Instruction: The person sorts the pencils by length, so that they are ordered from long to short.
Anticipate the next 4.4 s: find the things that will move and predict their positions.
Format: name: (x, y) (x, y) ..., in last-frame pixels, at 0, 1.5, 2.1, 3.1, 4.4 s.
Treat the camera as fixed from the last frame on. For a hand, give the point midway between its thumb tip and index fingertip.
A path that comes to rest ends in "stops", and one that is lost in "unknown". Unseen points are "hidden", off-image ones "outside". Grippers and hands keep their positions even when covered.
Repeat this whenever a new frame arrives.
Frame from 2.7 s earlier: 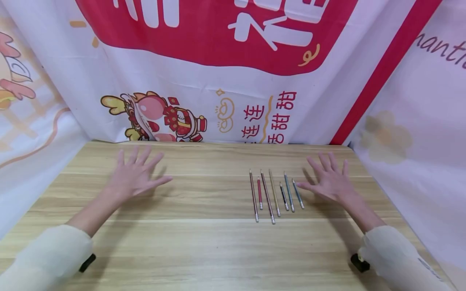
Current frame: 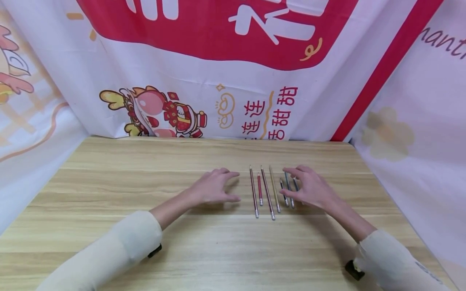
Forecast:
long red striped pencil: (253, 192) (253, 192) (254, 191) (243, 192) (226, 190)
left hand: (236, 185) (250, 194) (254, 196) (242, 191) (227, 187)
right hand: (278, 180) (271, 191) (266, 196) (262, 192) (260, 192)

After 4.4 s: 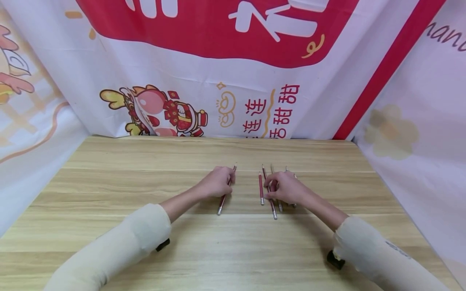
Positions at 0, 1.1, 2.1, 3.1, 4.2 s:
long red striped pencil: (227, 189) (210, 188) (181, 188) (163, 190) (155, 194)
long red striped pencil: (269, 192) (270, 190) (263, 187) (253, 187) (236, 187)
left hand: (228, 186) (210, 184) (182, 183) (165, 185) (158, 191)
right hand: (261, 192) (263, 189) (257, 185) (247, 185) (230, 186)

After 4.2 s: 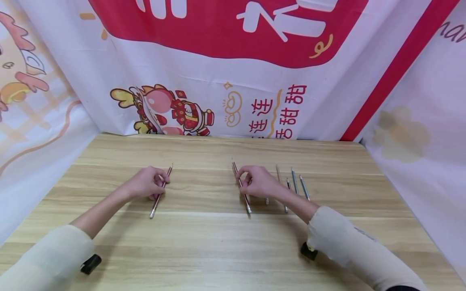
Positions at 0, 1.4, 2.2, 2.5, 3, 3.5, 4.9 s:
long red striped pencil: (241, 187) (223, 185) (208, 188) (204, 188) (199, 189) (193, 190) (182, 189)
right hand: (235, 185) (218, 184) (202, 187) (198, 188) (193, 189) (187, 189) (175, 188)

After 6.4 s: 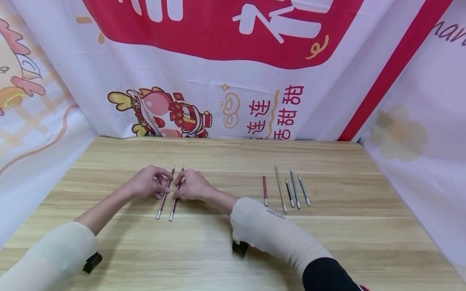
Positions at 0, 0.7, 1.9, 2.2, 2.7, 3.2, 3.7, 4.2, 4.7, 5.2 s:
left hand: (168, 185) (169, 185) (183, 177) (190, 176) (206, 176) (222, 178) (235, 178) (247, 178) (260, 179) (271, 179)
right hand: (171, 191) (173, 191) (200, 181) (207, 181) (223, 183) (238, 183) (252, 181) (263, 178) (274, 176) (282, 176)

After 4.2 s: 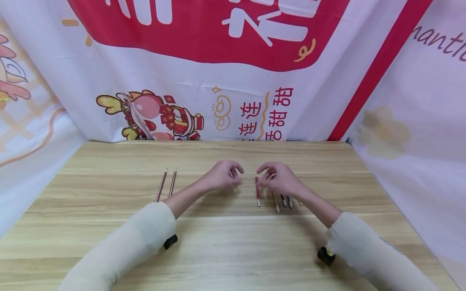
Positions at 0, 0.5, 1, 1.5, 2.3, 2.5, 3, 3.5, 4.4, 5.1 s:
yellow pencil: (275, 198) (275, 198) (275, 198) (275, 198) (273, 194) (271, 193) (269, 191) (271, 187) (254, 176) (233, 177)
longer blue pencil: (290, 202) (290, 202) (290, 202) (290, 202) (290, 202) (290, 202) (290, 202) (290, 202) (287, 188) (285, 188)
left hand: (239, 179) (253, 180) (263, 179) (271, 180) (269, 185) (268, 185) (268, 181) (269, 180) (255, 169) (235, 171)
right hand: (255, 179) (266, 177) (274, 176) (278, 175) (280, 176) (280, 177) (282, 177) (283, 179) (281, 181) (278, 183)

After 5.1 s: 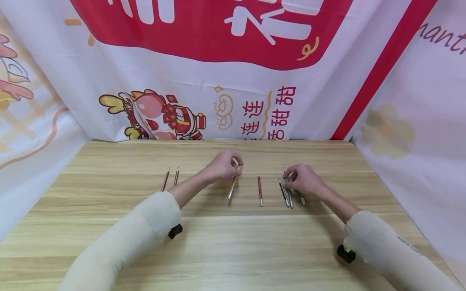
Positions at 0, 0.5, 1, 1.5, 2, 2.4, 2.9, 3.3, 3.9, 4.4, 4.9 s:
yellow pencil: (236, 177) (224, 179) (220, 179) (216, 181) (210, 184) (206, 188) (203, 190) (198, 191) (191, 192) (188, 195) (187, 196)
longer blue pencil: (288, 188) (290, 189) (291, 190) (291, 186) (282, 181) (274, 183) (266, 185) (259, 188) (244, 189) (232, 191) (222, 193)
left hand: (238, 170) (226, 172) (221, 173) (217, 174) (211, 179) (207, 182) (203, 183) (197, 185) (190, 186) (189, 190) (189, 191)
right hand: (280, 182) (281, 182) (281, 182) (281, 178) (275, 172) (266, 174) (258, 176) (251, 178) (236, 180) (224, 182) (214, 184)

